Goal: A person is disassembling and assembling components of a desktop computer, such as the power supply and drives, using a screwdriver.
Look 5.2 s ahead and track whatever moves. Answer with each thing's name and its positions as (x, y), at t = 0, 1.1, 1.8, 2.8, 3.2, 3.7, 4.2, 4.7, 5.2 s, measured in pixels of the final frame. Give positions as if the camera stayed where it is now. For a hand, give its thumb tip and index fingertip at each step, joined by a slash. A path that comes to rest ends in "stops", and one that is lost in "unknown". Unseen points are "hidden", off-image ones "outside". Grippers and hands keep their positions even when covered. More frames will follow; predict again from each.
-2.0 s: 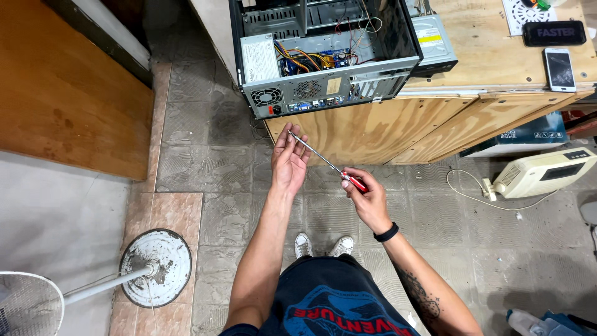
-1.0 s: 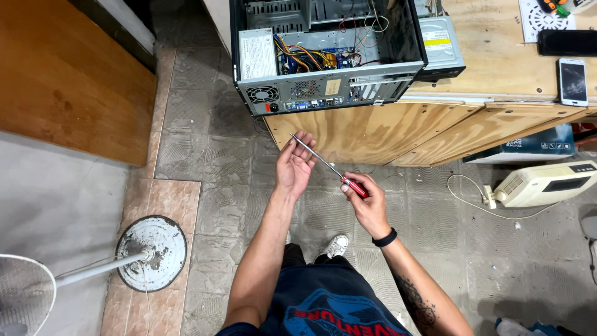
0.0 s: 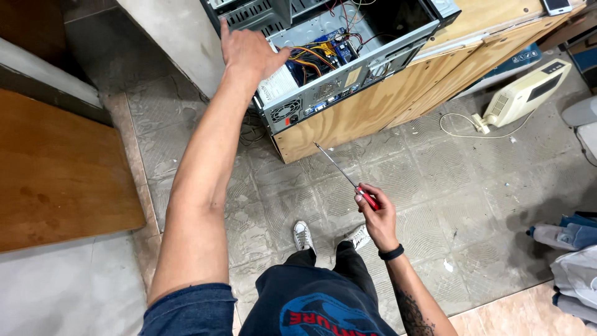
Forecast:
red-handled screwdriver: (354, 185) (334, 164) (332, 164) (325, 163) stops
left hand: (296, 44)/(256, 61) (278, 45)/(257, 60) stops
right hand: (356, 196)/(360, 184) (336, 173)/(338, 164) (335, 173)/(337, 164) (328, 174)/(335, 174) (330, 170)/(328, 174) (334, 172)/(334, 169) (333, 171)/(339, 170) (331, 171)/(333, 173) (336, 165)/(331, 173)

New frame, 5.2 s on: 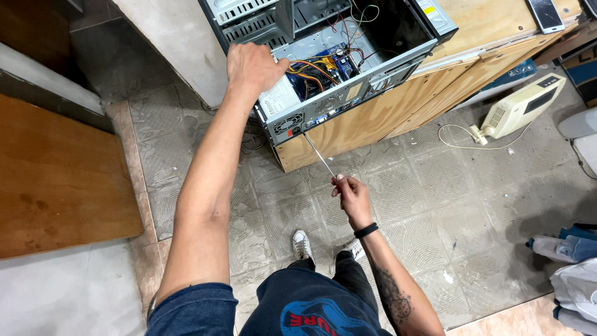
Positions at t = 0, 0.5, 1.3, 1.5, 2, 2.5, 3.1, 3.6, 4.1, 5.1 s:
right hand: (338, 176)/(332, 184) (334, 181)/(341, 181) (333, 185)/(344, 179) (336, 179)/(339, 180) (334, 182)/(340, 182) (342, 173)/(335, 181) (332, 183)/(337, 177) (342, 192)/(345, 181) stops

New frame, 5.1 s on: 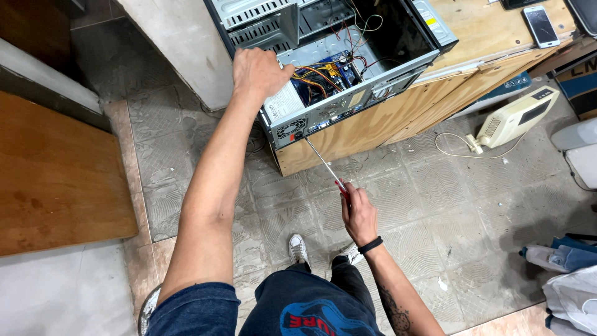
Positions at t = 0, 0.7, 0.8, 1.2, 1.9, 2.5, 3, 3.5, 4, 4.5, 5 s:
left hand: (289, 62)/(268, 76) (288, 61)/(268, 74) (288, 61)/(267, 75) (287, 62)/(267, 73) (289, 61)/(269, 75) (289, 62)/(268, 74) (287, 60)/(267, 75) (286, 61)/(266, 75) (287, 62)/(267, 77) (288, 62)/(268, 75) (288, 54)/(278, 54)
right hand: (343, 196)/(345, 183) (344, 183)/(331, 198) (346, 182)/(334, 195) (336, 189)/(344, 186) (332, 188)/(338, 189) (338, 180)/(332, 189) (338, 178)/(331, 185) (333, 187)/(339, 185) (335, 182)/(335, 190) (349, 187)/(345, 191) (339, 200)/(338, 189)

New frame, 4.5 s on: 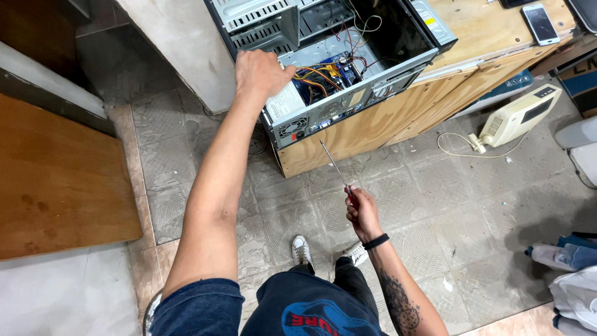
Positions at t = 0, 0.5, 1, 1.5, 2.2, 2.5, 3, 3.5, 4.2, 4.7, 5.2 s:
red-handled screwdriver: (343, 181) (334, 183) (324, 176) (324, 175) (324, 175) (322, 175) (322, 173) (339, 173) stops
left hand: (289, 64)/(270, 77) (289, 56)/(279, 57) (285, 54)/(278, 61) (288, 46)/(279, 60) (288, 49)/(279, 61) (289, 51)/(280, 61) stops
right hand: (351, 187)/(347, 191) (341, 199)/(340, 189) (330, 191)/(331, 179) (330, 191)/(332, 180) (330, 191)/(332, 179) (327, 191)/(331, 179) (332, 185)/(327, 189) (342, 181)/(343, 178) stops

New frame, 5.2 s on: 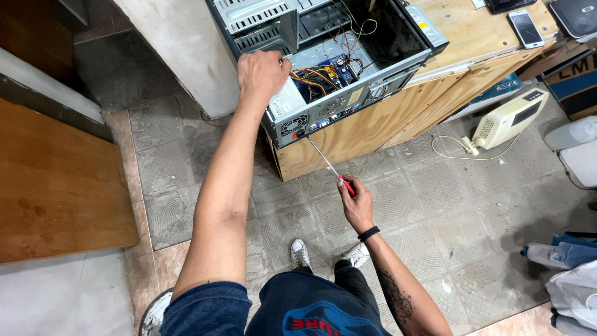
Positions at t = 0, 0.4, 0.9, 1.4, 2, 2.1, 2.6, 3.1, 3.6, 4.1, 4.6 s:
red-handled screwdriver: (337, 174) (333, 174) (334, 172) (381, 181) (449, 177) (449, 176) (456, 149) (466, 83) (450, 38) (448, 8) (459, 22)
silver optical drive with yellow label: (426, 28) (426, 28) (426, 28) (426, 28) (426, 28) (426, 28) (426, 28) (426, 28) (426, 28) (426, 28) (410, 29)
left hand: (285, 58)/(277, 68) (282, 59)/(275, 71) (283, 58)/(275, 69) (206, 68)/(213, 65) unknown
right hand: (339, 181)/(340, 179) (336, 181)/(338, 182) (341, 179)/(335, 184) (384, 196)/(385, 181) (464, 166)/(450, 171) (464, 160)/(450, 163) (461, 136)/(457, 131) (464, 61)/(469, 59) (445, 27)/(448, 22) (424, 14)/(423, 10) (409, 23)/(404, 21)

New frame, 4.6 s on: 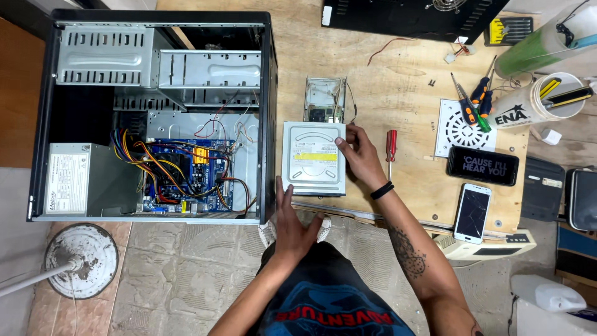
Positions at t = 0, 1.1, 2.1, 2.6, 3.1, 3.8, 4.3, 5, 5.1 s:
open desktop computer case: (157, 117) (157, 117) (170, 122) (183, 128) (179, 136) (187, 138) (191, 135) (215, 117) (216, 116)
silver optical drive with yellow label: (314, 158) (362, 155) (359, 165) stops
left hand: (321, 214)/(292, 186) (339, 221)/(332, 194) (168, 197)/(98, 198) (158, 195)/(90, 179) (135, 196)/(80, 178) (101, 180)/(62, 143) (91, 145)/(68, 104) (116, 94)/(115, 67) (116, 90)/(117, 63)
right hand: (336, 141)/(345, 129) (385, 137)/(394, 126) (275, 115)/(288, 96) (321, 105)/(336, 93) (304, 110)/(325, 93) (309, 160)/(323, 141) (292, 199)/(313, 169) (325, 185)/(319, 165) (323, 187)/(319, 166)

